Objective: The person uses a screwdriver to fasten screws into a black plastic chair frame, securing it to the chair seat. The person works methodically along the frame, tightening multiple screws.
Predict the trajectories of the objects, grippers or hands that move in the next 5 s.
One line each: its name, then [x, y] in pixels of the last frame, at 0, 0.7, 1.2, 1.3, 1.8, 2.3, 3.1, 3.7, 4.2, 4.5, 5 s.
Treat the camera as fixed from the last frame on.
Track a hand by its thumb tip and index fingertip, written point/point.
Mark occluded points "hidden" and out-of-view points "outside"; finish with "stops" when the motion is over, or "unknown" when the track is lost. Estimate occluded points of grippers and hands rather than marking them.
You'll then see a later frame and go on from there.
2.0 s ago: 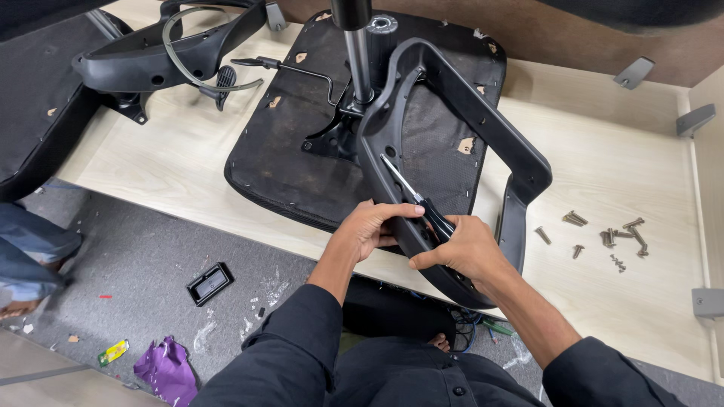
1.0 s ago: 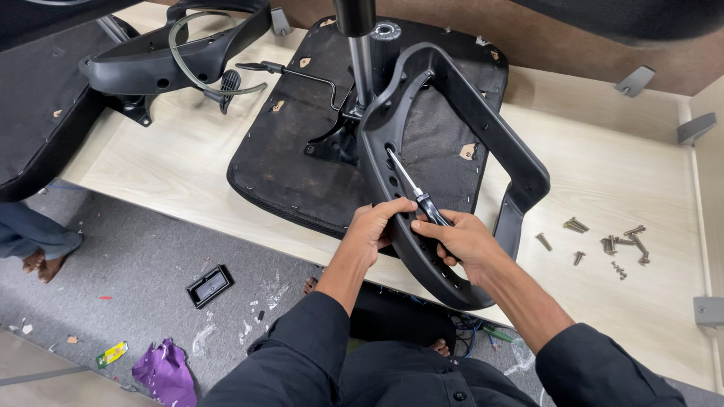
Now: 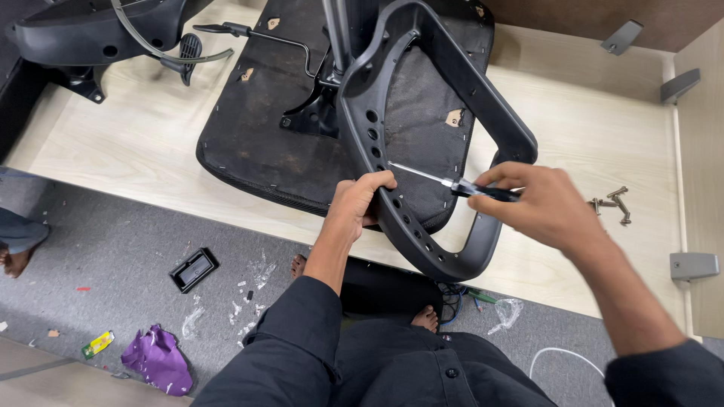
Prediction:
black-handled screwdriver: [465, 189] [478, 199] [475, 200] [473, 199] [470, 200] [464, 202] [465, 204] [458, 190] [460, 188] [459, 201] [457, 186]
right hand: [468, 203]/[480, 185] [492, 213]/[502, 194] [491, 216]/[502, 196] [488, 214]/[497, 194] [482, 216]/[488, 195] [492, 219]/[478, 200] [479, 223]/[487, 212] [470, 202]/[475, 185] [492, 204]/[484, 180] [473, 218]/[468, 196] [488, 202]/[482, 176]

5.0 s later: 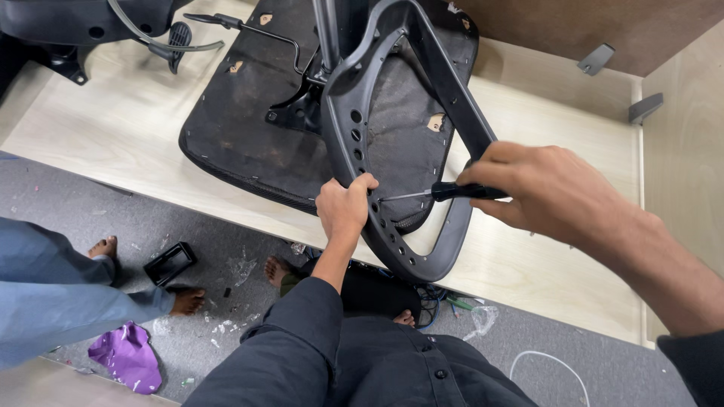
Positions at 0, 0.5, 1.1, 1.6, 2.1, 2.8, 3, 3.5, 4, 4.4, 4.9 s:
right hand: [472, 209]/[468, 184] [459, 208]/[470, 197] [457, 211]/[442, 182] [462, 215]/[472, 191] [444, 208]/[444, 186] [461, 211]/[449, 180] [449, 210]/[452, 185] [467, 208]/[464, 184] [456, 194]/[469, 193] [456, 204]/[452, 183] [453, 211]/[469, 195]

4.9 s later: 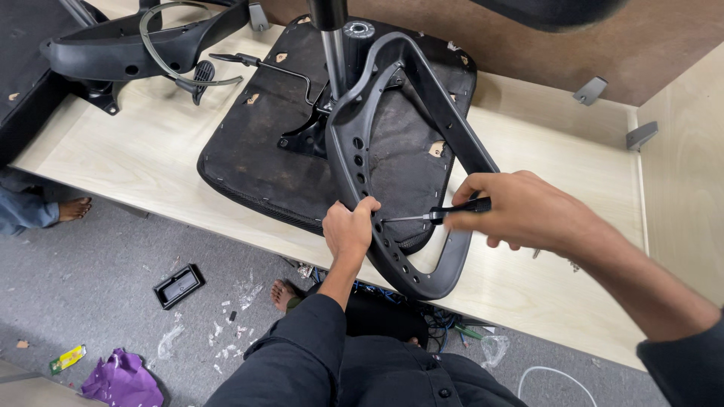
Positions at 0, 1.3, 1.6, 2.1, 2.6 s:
black-handled screwdriver: [439, 215] [439, 213] [434, 217] [500, 248] [538, 287]
black plastic chair frame with holes: [354, 131] [353, 131] [351, 133] [358, 133] [371, 131]
left hand: [375, 202]/[366, 214] [374, 203]/[366, 214] [375, 203]/[366, 212] [368, 192]/[357, 208] [372, 185]/[356, 208]
right hand: [453, 228]/[469, 214] [450, 225]/[446, 209] [451, 222]/[457, 215] [518, 266]/[525, 256] [556, 309]/[561, 299]

